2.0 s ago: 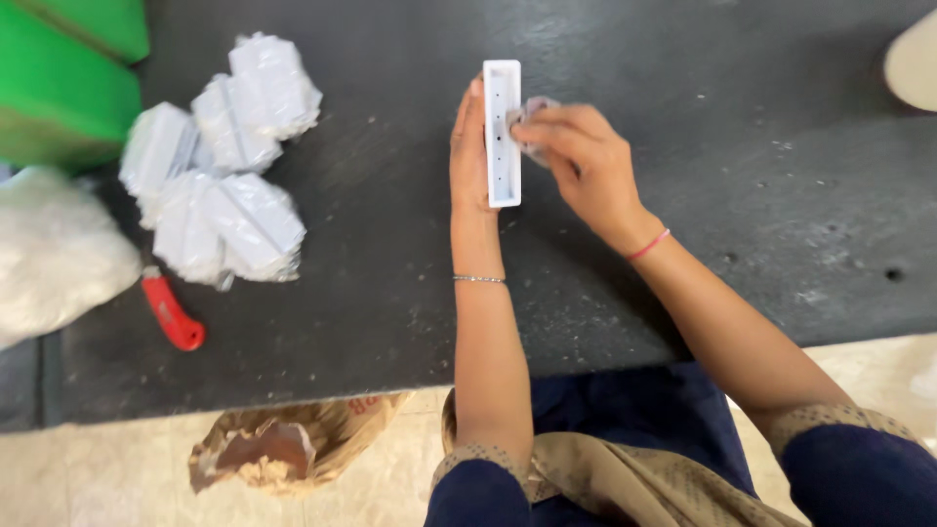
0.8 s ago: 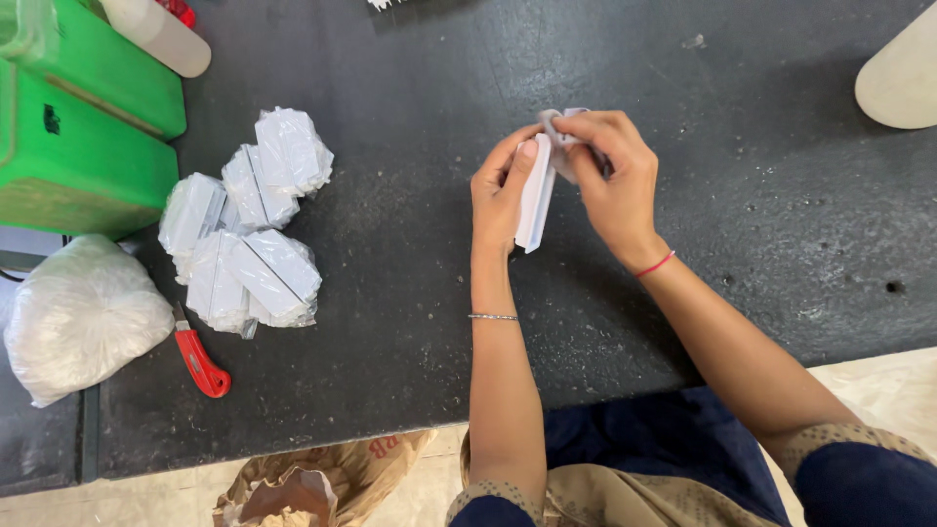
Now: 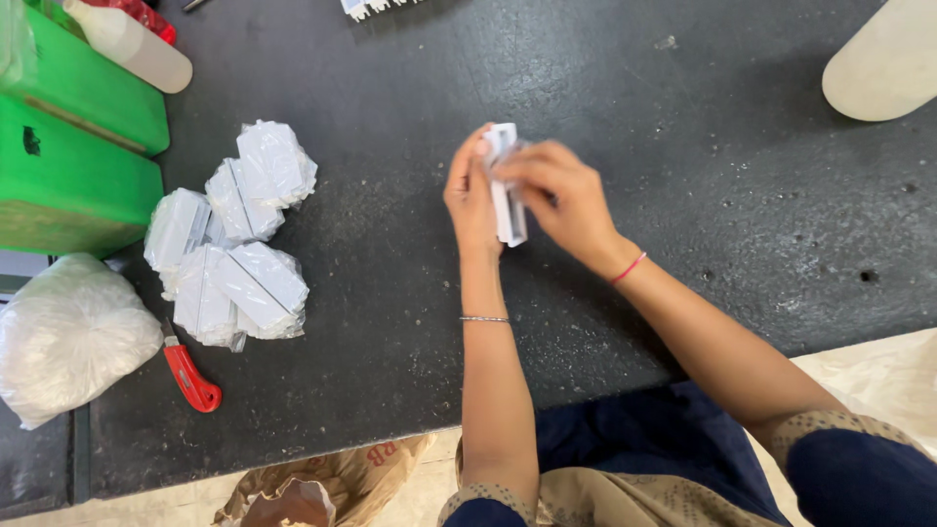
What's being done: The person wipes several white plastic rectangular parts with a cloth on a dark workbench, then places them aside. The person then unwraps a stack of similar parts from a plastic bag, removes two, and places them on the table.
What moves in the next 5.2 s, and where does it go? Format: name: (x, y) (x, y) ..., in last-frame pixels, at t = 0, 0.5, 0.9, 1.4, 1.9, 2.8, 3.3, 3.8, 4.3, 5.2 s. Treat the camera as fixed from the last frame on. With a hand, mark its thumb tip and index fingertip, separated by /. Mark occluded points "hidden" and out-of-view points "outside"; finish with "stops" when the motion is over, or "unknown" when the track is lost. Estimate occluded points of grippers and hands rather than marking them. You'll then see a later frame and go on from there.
white plastic rectangular part: (507, 184) (423, 189) (475, 182) (497, 186) (436, 187) (437, 187) (460, 200) (439, 198) (462, 172) (500, 160)
small grey cloth: (520, 170) (504, 196) (535, 151) (522, 163) (496, 222) (508, 180) (480, 215) (519, 201) (556, 149) (523, 166)
left hand: (478, 147)/(487, 131) (384, 173)/(414, 149) (440, 154)/(467, 120) (462, 157)/(494, 123) (390, 169)/(416, 121) (391, 175)/(424, 138) (423, 175)/(454, 169) (398, 180)/(429, 165) (435, 167)/(432, 137) (500, 154)/(482, 147)
right hand: (520, 188)/(501, 173) (514, 203)/(494, 192) (542, 146)/(529, 127) (518, 195)/(493, 167) (514, 233)/(485, 222) (519, 194)/(500, 178) (491, 230)/(471, 213) (533, 207)/(509, 200) (560, 155)/(543, 132) (538, 184)/(515, 155)

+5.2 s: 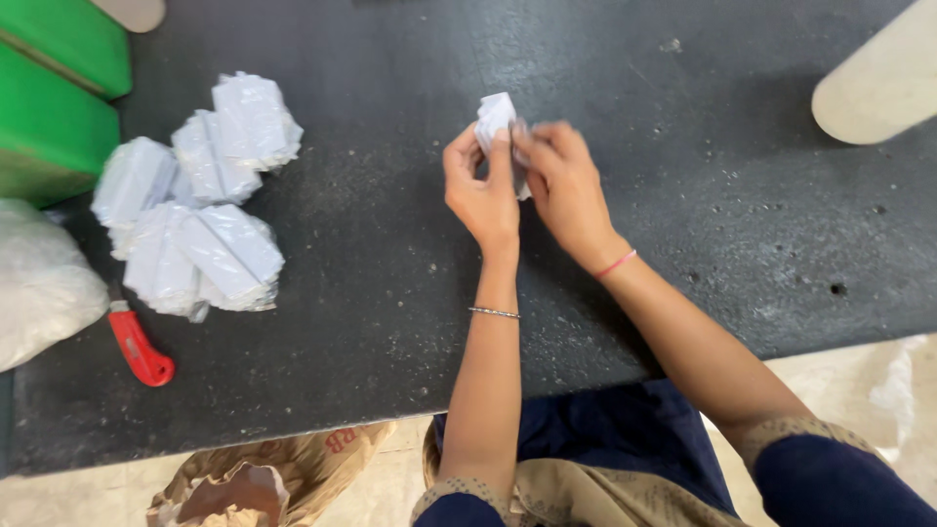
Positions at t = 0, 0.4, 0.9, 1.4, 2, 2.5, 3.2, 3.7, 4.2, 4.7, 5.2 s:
white plastic rectangular part: (502, 139) (424, 151) (427, 149) (463, 136) outside outside outside outside outside hidden hidden
small grey cloth: (523, 149) (518, 164) (496, 184) (497, 176) outside outside (643, 74) (655, 91) (679, 90) (763, 53) (816, 50)
clear plastic bag: (234, 252) (234, 252) (234, 252) (234, 252) (234, 252) (234, 252) (234, 252) (234, 252) (246, 238) (431, 167) (543, 142)
left hand: (499, 135)/(481, 126) (383, 146)/(402, 123) (392, 144)/(408, 114) (436, 133)/(448, 113) (460, 107)/(467, 91) (463, 101)/(479, 85) (495, 88)/(503, 78) (463, 110)/(442, 97) (298, 240)/(212, 235) (441, 186)/(385, 166) (541, 167)/(490, 128)
right hand: (535, 170)/(516, 136) (531, 171)/(514, 154) (513, 186)/(490, 160) (500, 189)/(488, 160) outside outside (653, 80)/(645, 63) (663, 78)/(652, 65) (684, 89)/(673, 69) (746, 75)/(752, 43) (659, 96)/(662, 66)

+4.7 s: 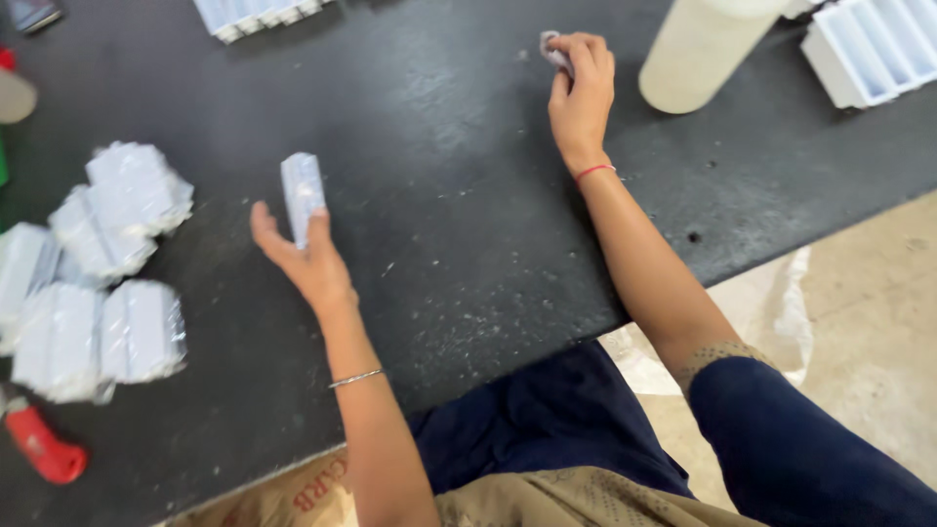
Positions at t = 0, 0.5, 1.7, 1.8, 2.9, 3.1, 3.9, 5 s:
small grey cloth: (556, 53) (595, 45) stops
clear plastic bag: (305, 199) (400, 159) (432, 169) (428, 180) (431, 188) stops
left hand: (319, 215)/(261, 207) (405, 180)/(352, 155) (436, 181)/(409, 146) (427, 178)/(412, 157) (428, 183)/(420, 172) (422, 185)/(412, 178) (435, 188)/(422, 183) (440, 187)/(429, 178)
right hand: (561, 72)/(555, 46) (487, 102)/(480, 76) (443, 162)/(439, 150) (441, 168)/(434, 160) (435, 156)/(429, 151) (432, 168)/(424, 155) (433, 184)/(429, 171) (444, 184)/(440, 172)

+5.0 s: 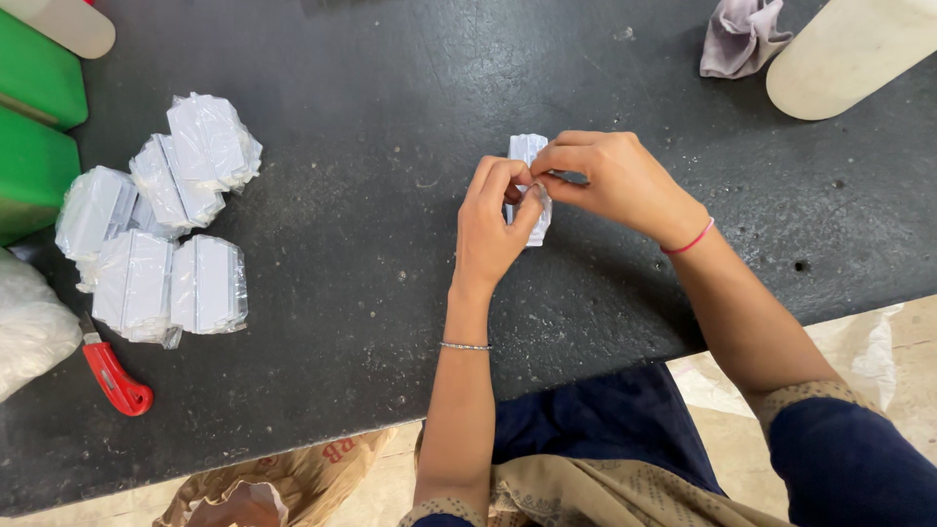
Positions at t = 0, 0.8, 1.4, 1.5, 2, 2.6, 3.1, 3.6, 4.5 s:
left hand: (538, 189)/(527, 178) (549, 189)/(539, 180) (519, 192)/(515, 177) (517, 192)/(512, 175) (520, 185)/(510, 179) (523, 185)/(515, 168) (488, 170)/(499, 168) (495, 172)/(501, 178) (509, 184)/(500, 171)
right hand: (544, 187)/(541, 173) (554, 188)/(549, 174) (527, 180)/(527, 166) (524, 176)/(526, 165) (536, 171)/(528, 158) (536, 162)/(534, 154) (535, 167)/(537, 156) (539, 163)/(527, 154) (539, 156)/(538, 149)

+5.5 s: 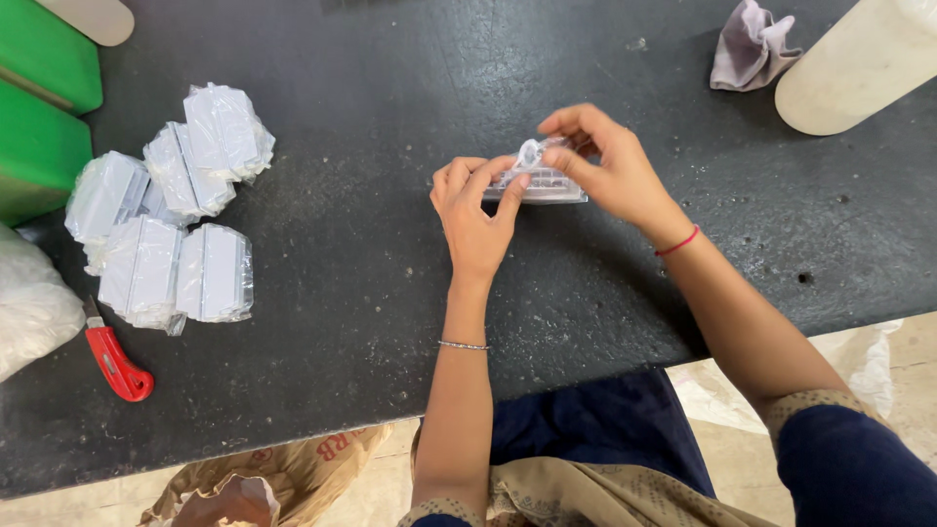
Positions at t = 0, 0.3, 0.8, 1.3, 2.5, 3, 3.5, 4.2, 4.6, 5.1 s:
clear plastic bag: (536, 176) (541, 171) (547, 192) (543, 185) (513, 171) (522, 189) (530, 183) (567, 147) (557, 163) (546, 162)
white plastic rectangular part: hidden hidden hidden hidden hidden hidden hidden (565, 163) (544, 175) (535, 173)
white plastic rectangular part: hidden hidden hidden hidden hidden hidden hidden (531, 180) (513, 191) (504, 188)
left hand: (529, 179)/(514, 167) (528, 178)/(517, 174) (544, 196)/(529, 175) (517, 176)/(511, 172) (491, 171)/(474, 167) (515, 174)/(510, 171) (512, 177)/(505, 164) (548, 186)/(532, 154) (519, 169)/(517, 148) (504, 165)/(509, 151)
right hand: (552, 151)/(550, 138) (555, 137)/(554, 133) (554, 143)/(557, 138) (556, 143)/(558, 129) (559, 156)/(566, 147) (541, 187)/(529, 173) (544, 217)/(529, 160) (610, 118)/(602, 79) (618, 110)/(608, 108) (605, 137)/(614, 89)

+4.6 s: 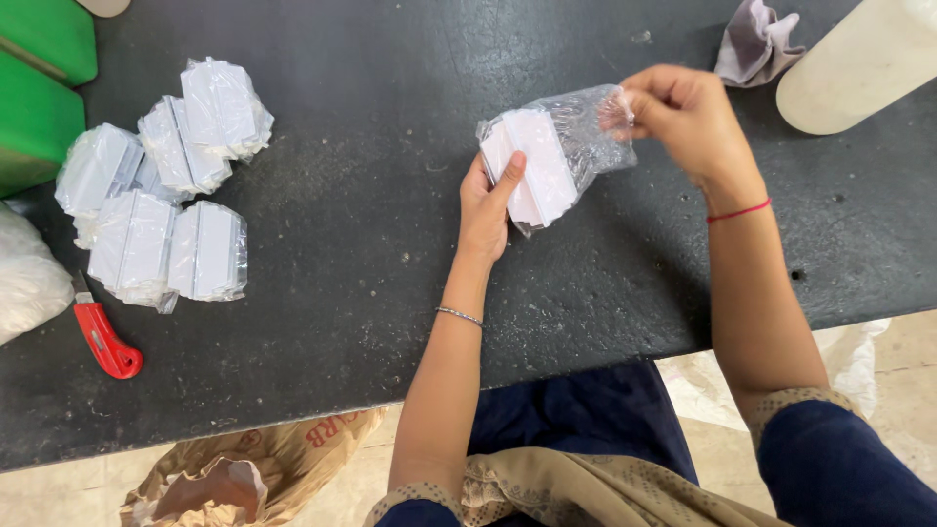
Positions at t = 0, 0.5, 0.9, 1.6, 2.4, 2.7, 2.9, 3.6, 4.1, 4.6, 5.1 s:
clear plastic bag: (556, 151) (545, 149) (558, 162) (468, 132) (502, 145) (534, 170) (533, 171) (466, 168) (364, 228) (371, 221) (387, 215)
white plastic rectangular part: (543, 162) (534, 160) (552, 170) (607, 78) (584, 80) stops
white plastic rectangular part: (511, 177) (502, 174) (518, 181) (441, 166) (467, 169) (499, 179) (502, 178) (520, 175) (561, 130) (546, 154) (548, 118)
left hand: (518, 154)/(517, 135) (503, 150)/(508, 137) (518, 154)/(524, 139) (408, 150)/(420, 135) (424, 151)/(452, 134) (462, 150)/(485, 136) (469, 154)/(487, 142) (418, 157)/(430, 153) (344, 198)/(357, 172) (357, 180)/(368, 175) (376, 170)/(383, 169)
right hand: (619, 98)/(609, 97) (605, 125)/(616, 77) (570, 151)/(564, 130) (636, 76)/(668, 27) (588, 103)/(588, 95) (540, 162)/(526, 139) (536, 166)/(531, 141) (537, 165)/(545, 118) (583, 103)/(615, 90) (566, 151)/(579, 143) (556, 152)/(566, 136)

